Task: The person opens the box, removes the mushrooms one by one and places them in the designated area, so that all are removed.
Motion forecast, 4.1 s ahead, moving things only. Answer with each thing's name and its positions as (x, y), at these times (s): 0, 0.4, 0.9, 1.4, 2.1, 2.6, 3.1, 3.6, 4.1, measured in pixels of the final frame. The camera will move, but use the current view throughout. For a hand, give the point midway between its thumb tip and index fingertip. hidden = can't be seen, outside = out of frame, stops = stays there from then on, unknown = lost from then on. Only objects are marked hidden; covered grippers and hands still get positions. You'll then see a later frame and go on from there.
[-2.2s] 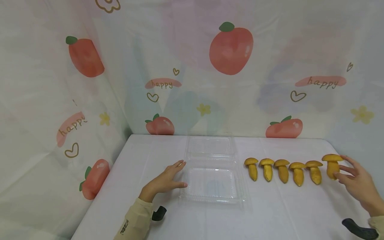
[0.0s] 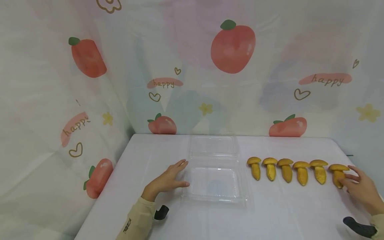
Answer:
right hand: (352, 172) (355, 171) (359, 163) (343, 157) (313, 153) (302, 154) (291, 155) (280, 157) (270, 160)

